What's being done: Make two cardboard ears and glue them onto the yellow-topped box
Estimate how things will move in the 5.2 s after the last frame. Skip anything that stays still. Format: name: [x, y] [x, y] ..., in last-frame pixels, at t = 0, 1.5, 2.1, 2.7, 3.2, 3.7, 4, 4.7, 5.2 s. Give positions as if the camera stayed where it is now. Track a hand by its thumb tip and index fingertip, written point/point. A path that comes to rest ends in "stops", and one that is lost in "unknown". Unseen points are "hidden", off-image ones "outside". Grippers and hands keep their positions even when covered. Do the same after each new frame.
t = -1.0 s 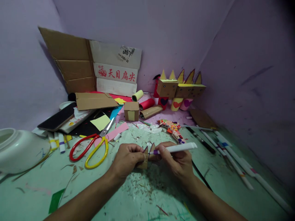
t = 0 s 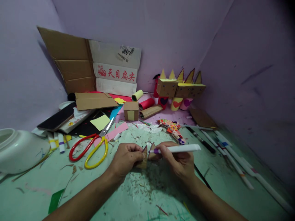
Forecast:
white marker with purple band: [177, 149] [172, 152] [172, 151] [174, 152] [174, 152] [168, 156] [170, 154] [173, 152] [173, 151]
right hand: [160, 148]/[157, 150] [157, 151]/[154, 157] [157, 152]/[153, 158] [157, 152]/[153, 156] [157, 152]/[153, 155] [154, 156]/[152, 164] [155, 154]/[152, 159] [157, 150]/[153, 146] [157, 149]/[153, 148]

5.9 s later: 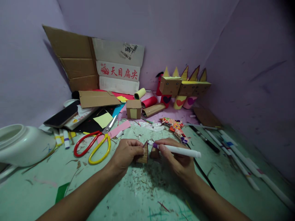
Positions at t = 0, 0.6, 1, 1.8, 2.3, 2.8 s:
white marker with purple band: [176, 150] [175, 152] [176, 151] [171, 155] [172, 155] [179, 149]
right hand: [160, 146]/[155, 146] [159, 152]/[155, 156] [159, 149]/[154, 152] [156, 155]/[153, 161] [157, 156]/[153, 161] [163, 147]/[159, 149]

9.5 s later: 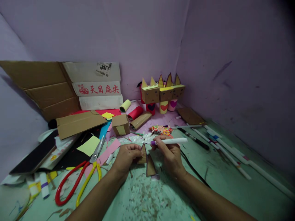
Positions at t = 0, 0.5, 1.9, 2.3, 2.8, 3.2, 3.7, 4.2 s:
white marker with purple band: [169, 142] [167, 142] [164, 145] [162, 146] [168, 139] [163, 155] [167, 151] [172, 136]
triangular cardboard ear: [142, 155] [142, 154] [141, 152] [140, 151] [138, 150] [143, 169] stops
white marker cap: [109, 159] [109, 159] [109, 159] [109, 159] [108, 159] [108, 159] [107, 159] [119, 155]
left hand: [144, 154]/[143, 152] [143, 153]/[143, 151] [142, 150]/[141, 148] [142, 150]/[140, 148] [138, 149]/[137, 147] [142, 166]/[143, 169] [108, 150]/[109, 154] [121, 156]/[121, 159]
right hand: [157, 139]/[154, 143] [155, 140]/[152, 143] [153, 146]/[152, 152] [151, 148]/[152, 155] [158, 137]/[155, 132] [164, 158]/[149, 149] [160, 150]/[151, 141] [162, 134]/[161, 140]

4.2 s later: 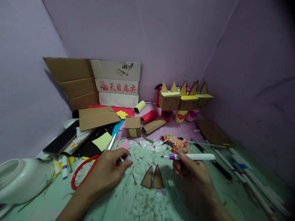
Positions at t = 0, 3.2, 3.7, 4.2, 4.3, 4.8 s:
left hand: [131, 161]/[131, 163] [138, 160]/[142, 155] [144, 169]/[144, 163] [141, 167]/[141, 164] [141, 167]/[141, 165] [142, 175]/[143, 169]

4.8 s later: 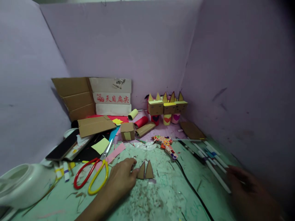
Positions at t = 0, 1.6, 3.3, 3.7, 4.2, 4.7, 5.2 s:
yellow-topped cardboard box: [128, 131] [128, 131] [137, 140] [143, 143] stops
left hand: [136, 169]/[137, 165] [140, 170]/[138, 171] [139, 148]/[131, 127] [145, 153]/[136, 130] [138, 168]/[138, 164] [140, 181]/[142, 169] [142, 174]/[142, 172]

